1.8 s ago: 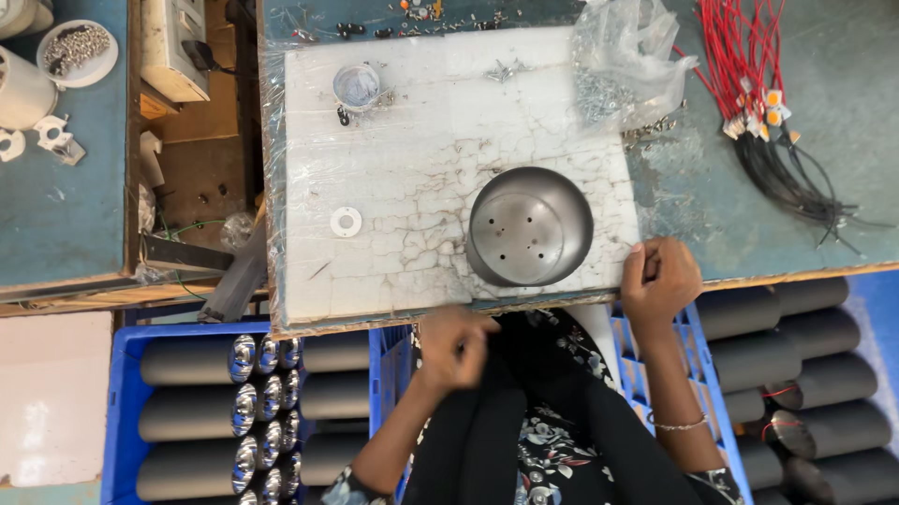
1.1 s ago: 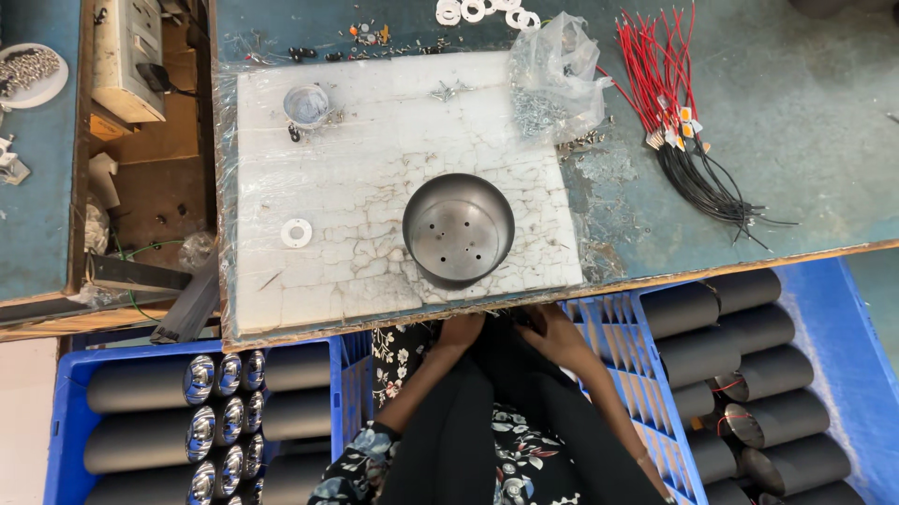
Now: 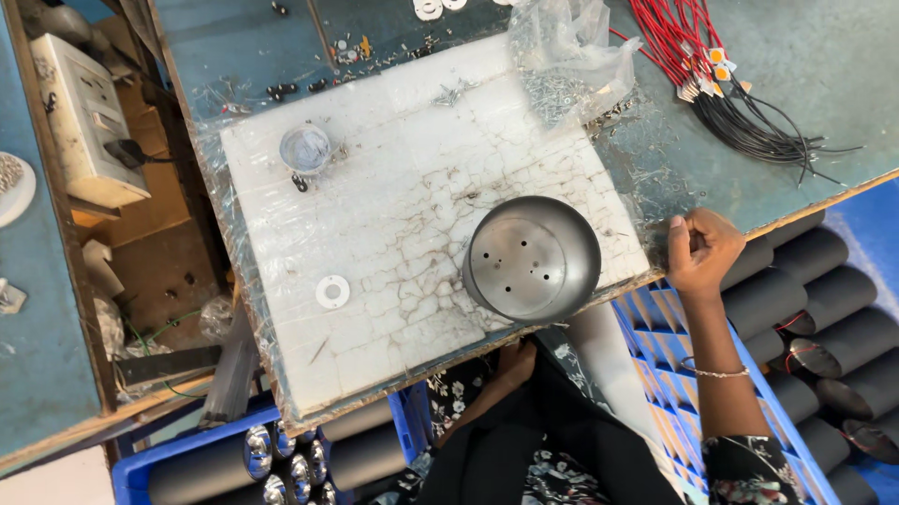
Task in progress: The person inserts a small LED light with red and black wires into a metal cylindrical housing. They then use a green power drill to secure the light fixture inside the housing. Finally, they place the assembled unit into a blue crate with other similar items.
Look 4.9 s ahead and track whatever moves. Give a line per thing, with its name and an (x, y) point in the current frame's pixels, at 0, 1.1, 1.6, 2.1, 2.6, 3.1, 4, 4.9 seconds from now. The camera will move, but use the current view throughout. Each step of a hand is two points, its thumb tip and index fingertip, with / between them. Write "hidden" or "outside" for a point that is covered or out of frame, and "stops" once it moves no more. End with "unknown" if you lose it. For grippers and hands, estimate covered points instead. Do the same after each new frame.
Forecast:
LED chip with red and black wires: hidden hidden hidden hidden (716, 66) outside (485, 334) (505, 235)
left hand: (534, 336)/(534, 317) (577, 453)/(582, 428) (436, 311)/(447, 310) (446, 298)/(453, 302) (457, 292)/(464, 299) (439, 315)/(443, 312) (334, 424)/(323, 409) (494, 315)/(478, 316)
right hand: (679, 214)/(691, 242) (680, 218)/(690, 247) (676, 222)/(686, 250) (678, 221)/(686, 247) (715, 64)/(727, 59) outside/(892, 3) (724, 273)/(705, 259) (576, 280)/(571, 267)

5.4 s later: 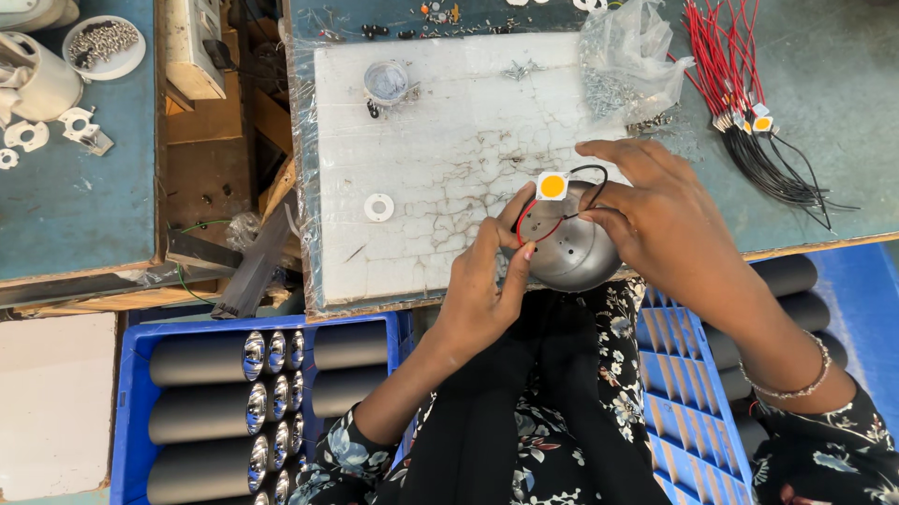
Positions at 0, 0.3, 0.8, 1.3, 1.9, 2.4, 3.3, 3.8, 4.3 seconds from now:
dark metal cylindrical housing: (572, 238) (571, 244) (566, 247) (580, 258) (571, 263) (565, 260) stops
LED chip with red and black wires: (552, 185) (551, 190) (558, 172) (581, 166) (558, 164) (570, 157) (577, 148) (575, 147) (605, 141)
left hand: (528, 247)/(511, 249) (528, 252)/(511, 251) (528, 262)/(515, 231) (563, 261)/(548, 220) (542, 261)/(532, 259) (531, 246)/(519, 241) (537, 230)/(525, 228) (535, 231)/(521, 224) (556, 207)/(538, 207)
right hand: (589, 220)/(588, 207) (589, 223)/(589, 213) (578, 223)/(583, 220) (596, 225)/(595, 229) (594, 232)/(593, 233) (584, 242)/(589, 241) (577, 239)/(580, 234) stops

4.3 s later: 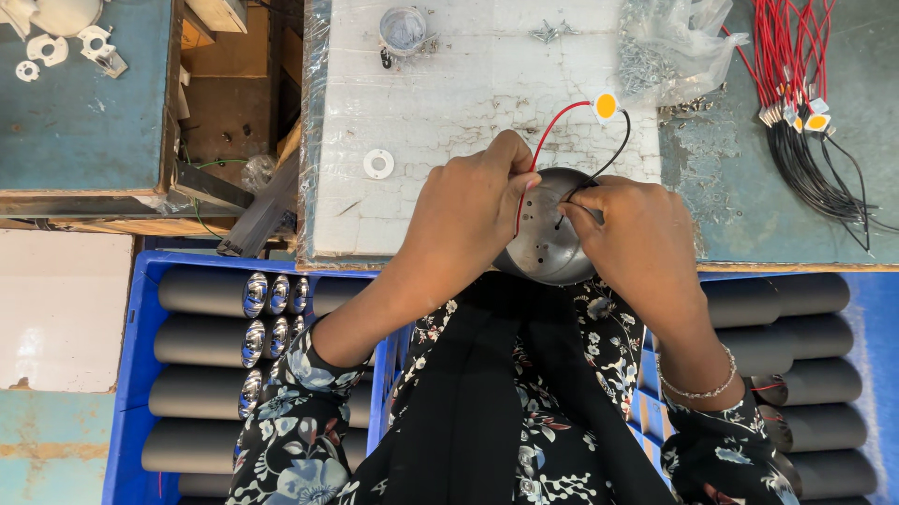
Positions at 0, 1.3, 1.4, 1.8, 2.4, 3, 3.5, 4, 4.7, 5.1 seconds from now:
dark metal cylindrical housing: (545, 227) (556, 226) (555, 224) (551, 225) (550, 238) (557, 231) (560, 213) (558, 218) (551, 219) (557, 211)
LED chip with red and black wires: (605, 105) (580, 108) (577, 109) (572, 107) (571, 162) (556, 169) (563, 193) (554, 192) (545, 194) (556, 188)
left hand: (539, 173)/(521, 171) (538, 205)/(517, 204) (540, 206)/(517, 204) (531, 200)/(506, 201) (522, 231)/(519, 220) (518, 229)/(514, 228) (540, 222)/(542, 176) (539, 204)/(551, 176) (534, 201)/(534, 186) (545, 196)/(544, 180)
right hand: (564, 212)/(569, 206) (568, 207)/(573, 203) (567, 207)/(572, 203) (566, 208)/(571, 203) (566, 228)/(574, 225) (608, 203)/(620, 180) (599, 215)/(612, 208) (579, 218)/(590, 214) (573, 318)/(568, 310) (634, 242)/(646, 224)

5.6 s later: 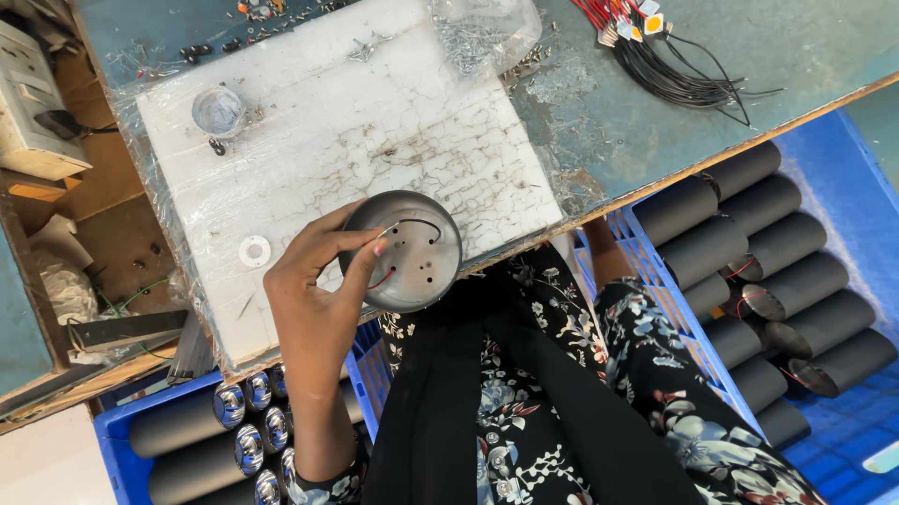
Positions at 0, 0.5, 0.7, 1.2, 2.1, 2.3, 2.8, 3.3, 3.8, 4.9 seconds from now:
dark metal cylindrical housing: (400, 251) (393, 255) (407, 258) (394, 266) (369, 288) (362, 297) (373, 300) (372, 295) stops
LED chip with red and black wires: (389, 230) (379, 235) (391, 238) (376, 245) (349, 262) (348, 265) (359, 277) (358, 270) stops
left hand: (381, 244)/(374, 230) (369, 249)/(365, 235) (383, 252)/(381, 237) (370, 261)/(369, 246) (343, 276)/(348, 261) (338, 281)/(343, 266) (351, 295)/(356, 278) (348, 288)/(354, 272) (353, 283)/(357, 266) (356, 285)/(360, 270)
right hand: (550, 177)/(555, 156) (552, 166)/(558, 144) (544, 167)/(549, 145) (546, 174)/(551, 149) (575, 219)/(589, 199) (604, 251)/(622, 243) (270, 127)/(260, 108) (215, 141)/(208, 131) (205, 119)/(206, 122) (194, 127)/(197, 121)

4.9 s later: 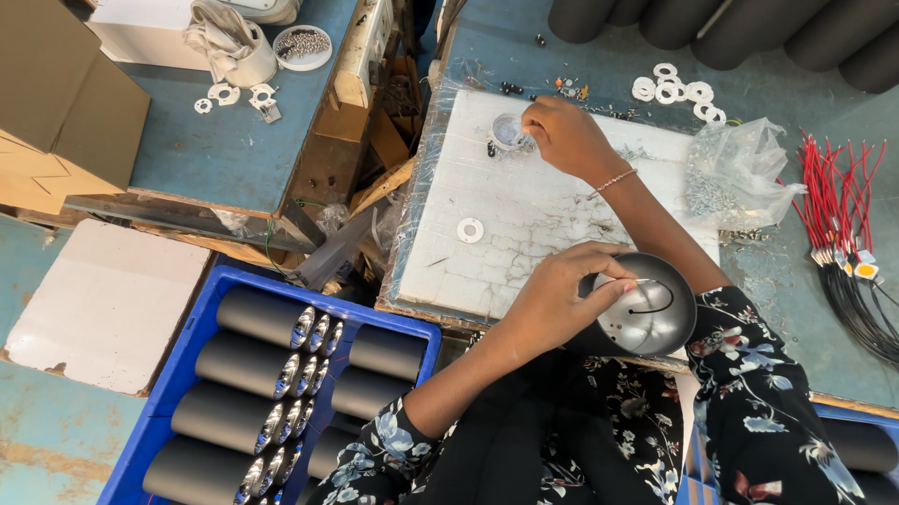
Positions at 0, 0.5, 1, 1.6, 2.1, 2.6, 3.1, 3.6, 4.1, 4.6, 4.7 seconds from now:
LED chip with red and black wires: (642, 281) (640, 282) (642, 281) (640, 280) (643, 280) (644, 279) (645, 276) (646, 273) (637, 259) stops
thin paste applicator stick: (521, 137) (521, 138) (522, 136) (524, 142) (534, 137) (532, 132) (542, 133) (540, 123) (696, 161) (665, 272) (660, 272)
left hand: (631, 290)/(627, 284) (628, 289)/(626, 283) (631, 289)/(627, 283) (628, 289)/(623, 280) (632, 289)/(628, 283) (630, 287)/(629, 281) (631, 284)/(630, 276) (628, 280)/(631, 270) (617, 266)/(618, 274) stops
right hand: (525, 128)/(529, 127) (534, 129)/(533, 132) (529, 126)/(534, 127) (541, 132)/(539, 138) (546, 126)/(549, 129) (549, 128)/(547, 128) (558, 127)/(557, 127) (566, 127)/(561, 129) (743, 173)/(725, 177) (695, 294)/(707, 285) (683, 293)/(694, 284)

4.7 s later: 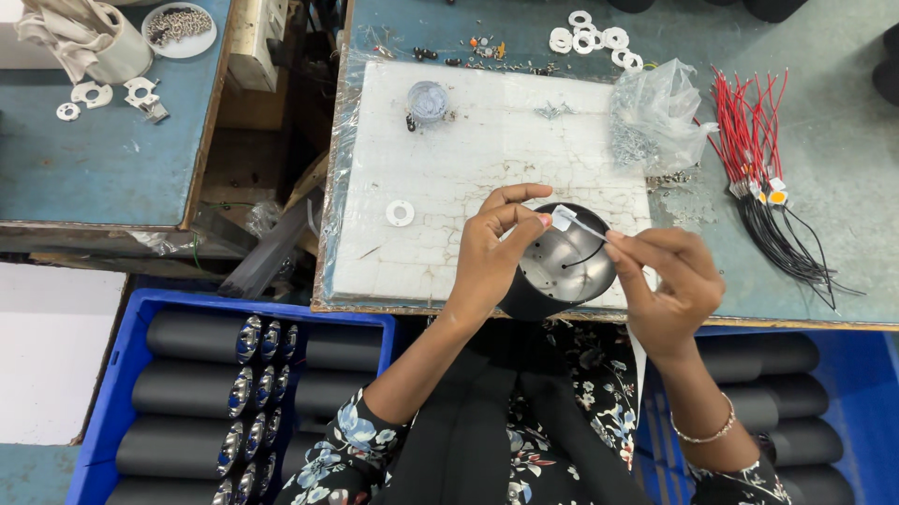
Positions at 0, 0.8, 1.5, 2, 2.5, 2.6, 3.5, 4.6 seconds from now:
right hand: (609, 245)/(618, 235) (610, 274)/(587, 246) (628, 232)/(630, 213) (609, 260)/(608, 250) (626, 269)/(605, 246) (625, 251)/(620, 234) (634, 234)/(638, 214) (630, 233)/(633, 215)

